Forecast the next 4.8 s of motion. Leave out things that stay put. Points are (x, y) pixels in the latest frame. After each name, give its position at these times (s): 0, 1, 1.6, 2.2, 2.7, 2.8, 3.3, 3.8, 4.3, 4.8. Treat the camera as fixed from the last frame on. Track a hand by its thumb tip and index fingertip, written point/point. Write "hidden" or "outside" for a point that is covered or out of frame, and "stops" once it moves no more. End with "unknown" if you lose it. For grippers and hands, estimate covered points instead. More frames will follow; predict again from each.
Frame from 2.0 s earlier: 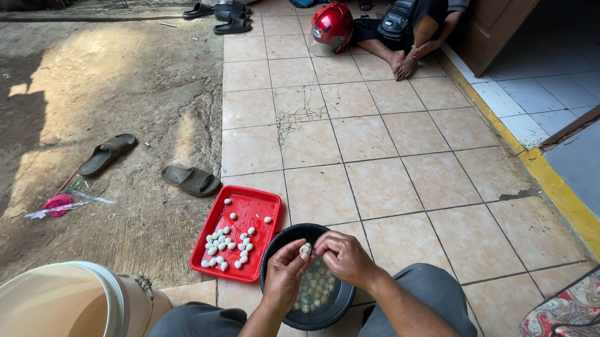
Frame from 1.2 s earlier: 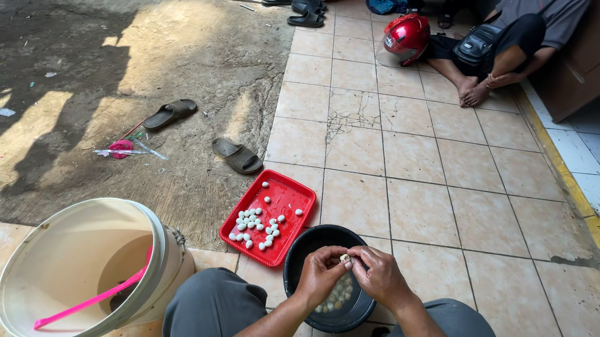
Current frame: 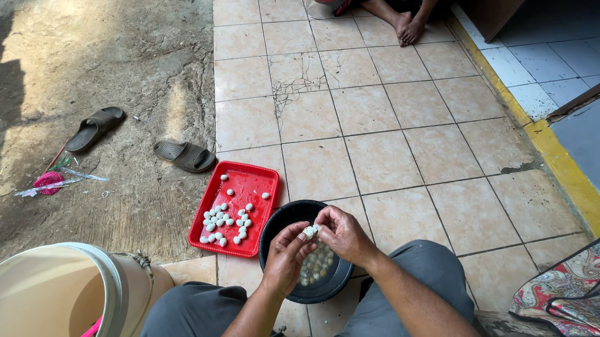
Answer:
quail egg: (309, 232) (300, 229) (307, 229) (299, 226) (300, 230) (301, 230) (302, 233) stops
left hand: (303, 235)/(308, 226) (296, 229)/(301, 222) (301, 232)/(302, 221) (295, 229)/(297, 219) (299, 230)/(298, 222) (300, 231)/(298, 223) (304, 233)/(301, 226) (309, 234)/(304, 227) (303, 232)/(302, 222) (306, 236)/(304, 227)
right hand: (316, 227)/(317, 225) (317, 231)/(320, 227) (310, 231)/(308, 228) (305, 229)/(304, 228) (307, 229)/(304, 229) (307, 228)/(303, 229) (310, 232)/(305, 229) (310, 231)/(308, 226) (316, 225)/(309, 224) (310, 230)/(306, 230)

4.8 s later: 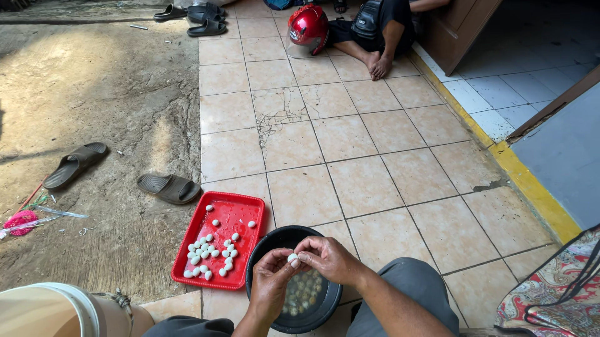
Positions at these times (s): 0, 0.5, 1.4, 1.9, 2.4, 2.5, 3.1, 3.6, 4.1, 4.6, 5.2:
right hand: (298, 255)/(295, 256) (303, 257)/(301, 254) (306, 250)/(298, 251) (299, 261)/(296, 254) (301, 255)/(301, 252) (303, 251)/(299, 251) (297, 258)/(296, 254) (302, 257)/(303, 253) (308, 250)/(308, 245) (307, 253)/(304, 247) (301, 254)/(299, 249)

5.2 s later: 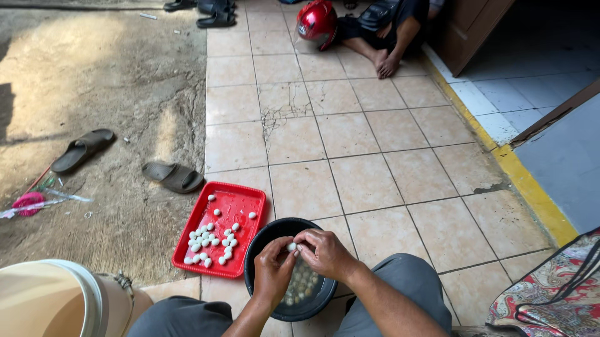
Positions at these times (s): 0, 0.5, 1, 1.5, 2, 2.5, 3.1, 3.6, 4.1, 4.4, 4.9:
quail egg: (292, 247) (296, 248) (290, 252) (275, 244) hidden hidden (235, 266) stops
left hand: (297, 251)/(293, 239) (299, 252)/(297, 239) (283, 250)/(289, 242) (272, 243)/(275, 229) (226, 235)/(224, 235) (229, 239)/(222, 245) (300, 237)/(303, 228) (293, 273)/(295, 272) (295, 281)/(309, 262) (304, 280)/(309, 266) (305, 279)/(308, 265)
right hand: (299, 246)/(297, 242) (303, 242)/(303, 239) (307, 243)/(305, 239) (302, 254)/(295, 252) (294, 265)/(291, 260) (295, 262)/(289, 257) (300, 281)/(287, 269) (305, 292)/(299, 281) (271, 304)/(268, 293) (269, 298)/(266, 280) (266, 300)/(266, 288)

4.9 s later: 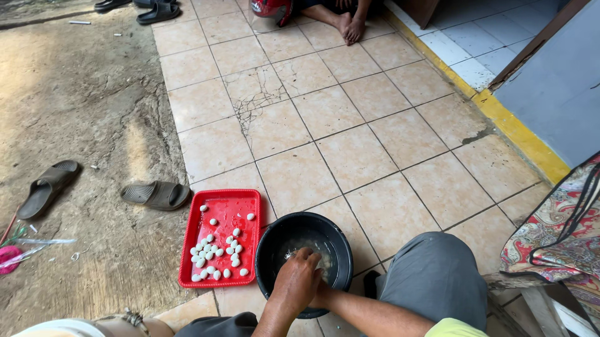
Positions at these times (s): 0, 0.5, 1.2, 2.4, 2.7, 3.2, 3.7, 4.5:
left hand: (318, 271)/(319, 257) (274, 248)/(262, 242) (262, 239)/(259, 236) (299, 244)/(288, 228) (292, 251)/(288, 241) (290, 247)/(285, 237) (296, 243)/(292, 234) (296, 243)/(298, 233)
right hand: (284, 299)/(281, 287) (289, 294)/(288, 290) (300, 298)/(293, 294) (287, 300)/(279, 292) (287, 302)/(278, 298) (286, 296)/(281, 292) (288, 294)/(280, 293) (307, 241)/(302, 235)

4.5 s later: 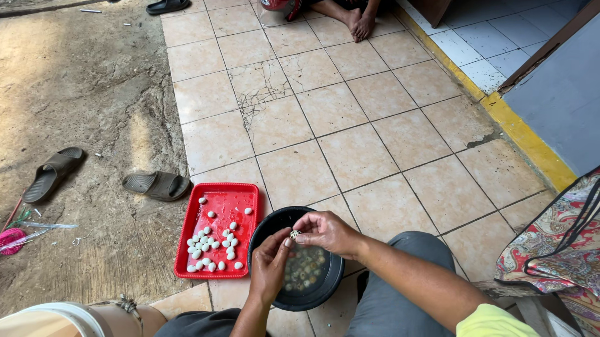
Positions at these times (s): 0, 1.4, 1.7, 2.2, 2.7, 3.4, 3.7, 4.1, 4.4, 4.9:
right hand: (300, 239)/(295, 232) (297, 241)/(294, 230) (300, 245)/(299, 242) (299, 239)/(295, 233) (300, 236)/(297, 230) (308, 231)/(301, 229) (297, 238)/(293, 232) (301, 240)/(296, 233) (303, 238)/(300, 234) (312, 228)/(307, 227)

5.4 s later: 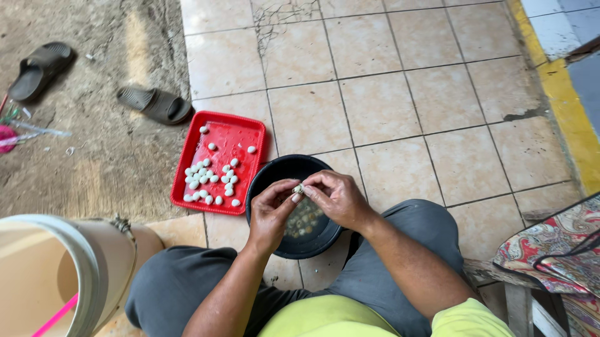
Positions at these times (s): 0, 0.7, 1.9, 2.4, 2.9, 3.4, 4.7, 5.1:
quail egg: (299, 190) (303, 189) (304, 202) (308, 202) (301, 196) (297, 192) (303, 197) (302, 194)
left hand: (298, 196)/(298, 184) (300, 196)/(300, 183) (298, 196)/(304, 194) (302, 200)/(309, 192) (296, 193)/(301, 187) (288, 188)/(298, 181) (308, 205)/(307, 188) (300, 196)/(306, 185)
right hand: (306, 188)/(304, 186) (315, 188)/(314, 182) (315, 200)/(307, 190) (318, 190)/(316, 186) (317, 188)/(313, 186) (327, 179)/(321, 179) (310, 192)/(309, 186) (311, 190)/(310, 185)

